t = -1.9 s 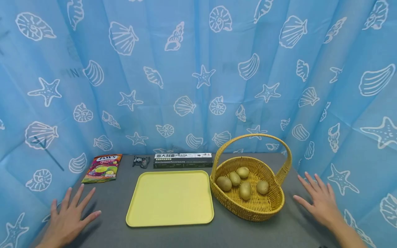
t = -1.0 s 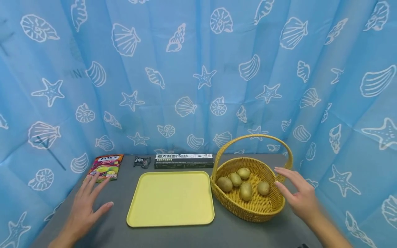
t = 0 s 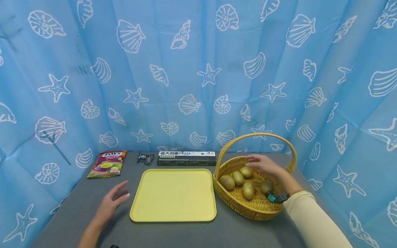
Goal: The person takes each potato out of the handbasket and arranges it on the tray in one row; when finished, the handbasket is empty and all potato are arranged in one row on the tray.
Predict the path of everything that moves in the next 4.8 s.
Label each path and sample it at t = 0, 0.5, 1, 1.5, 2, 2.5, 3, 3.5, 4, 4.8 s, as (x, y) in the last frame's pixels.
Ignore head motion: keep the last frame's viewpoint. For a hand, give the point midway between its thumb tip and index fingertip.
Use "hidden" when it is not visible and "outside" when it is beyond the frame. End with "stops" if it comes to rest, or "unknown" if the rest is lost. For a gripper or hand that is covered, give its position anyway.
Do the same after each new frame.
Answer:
yellow-brown potato: (246, 172) (246, 172) (245, 173) (246, 173) (247, 176) (247, 172) (246, 168) (232, 172) (204, 179) (168, 190)
left hand: (133, 187) (139, 197) (140, 200) stops
right hand: (249, 162) (246, 171) (247, 173) (249, 175) (251, 176) (249, 173) (248, 169) (233, 173) (205, 180) (169, 192)

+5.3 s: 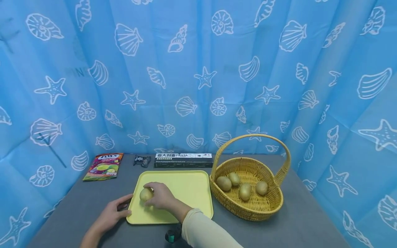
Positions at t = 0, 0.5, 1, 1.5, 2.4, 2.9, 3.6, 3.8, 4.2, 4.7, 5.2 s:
right hand: (148, 196) (143, 196) (148, 197) (163, 196) (221, 187) (238, 172) (233, 179) (233, 181) (234, 178) (236, 176) (229, 177)

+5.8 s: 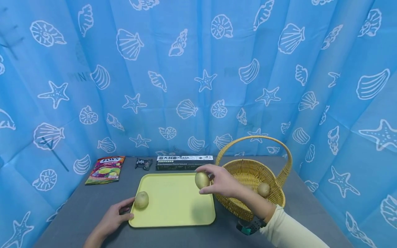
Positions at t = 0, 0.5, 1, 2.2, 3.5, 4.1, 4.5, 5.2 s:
yellow-brown potato: (202, 180) (179, 191) (160, 198) (155, 198) stops
right hand: (201, 182) (177, 192) (160, 199) (163, 198) (221, 180) (229, 178) (228, 184) (230, 182)

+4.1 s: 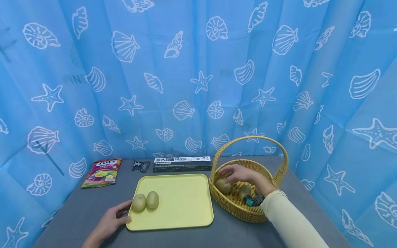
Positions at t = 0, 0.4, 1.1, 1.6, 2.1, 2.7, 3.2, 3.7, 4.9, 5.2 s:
yellow-brown potato: (223, 186) (223, 186) (227, 185) (230, 176) (222, 182) (189, 191) (171, 197) (164, 200) stops
right hand: (226, 178) (226, 185) (228, 183) (231, 178) (222, 183) (189, 191) (172, 197) (165, 198) (203, 186) (222, 181)

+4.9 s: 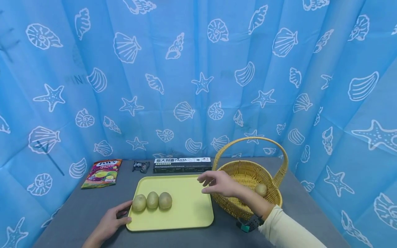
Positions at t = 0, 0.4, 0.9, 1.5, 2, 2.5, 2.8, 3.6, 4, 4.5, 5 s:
yellow-brown potato: (244, 195) (244, 195) (244, 195) (244, 196) (242, 193) (237, 185) (234, 186) (203, 192) (189, 196) (178, 200) (177, 199)
right hand: (203, 186) (223, 182) (237, 188) (244, 197) (240, 192) (232, 183) (228, 183) (201, 194) (189, 197) (178, 201) (177, 199)

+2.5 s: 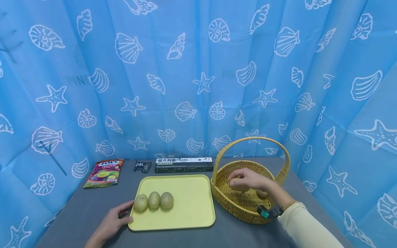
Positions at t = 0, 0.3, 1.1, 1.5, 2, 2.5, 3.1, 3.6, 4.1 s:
yellow-brown potato: (239, 185) (236, 186) (205, 192) (191, 196) (179, 200) stops
right hand: (234, 183) (229, 183) (202, 194) (191, 197) (180, 200) (179, 199) (191, 190) (217, 178) (239, 174)

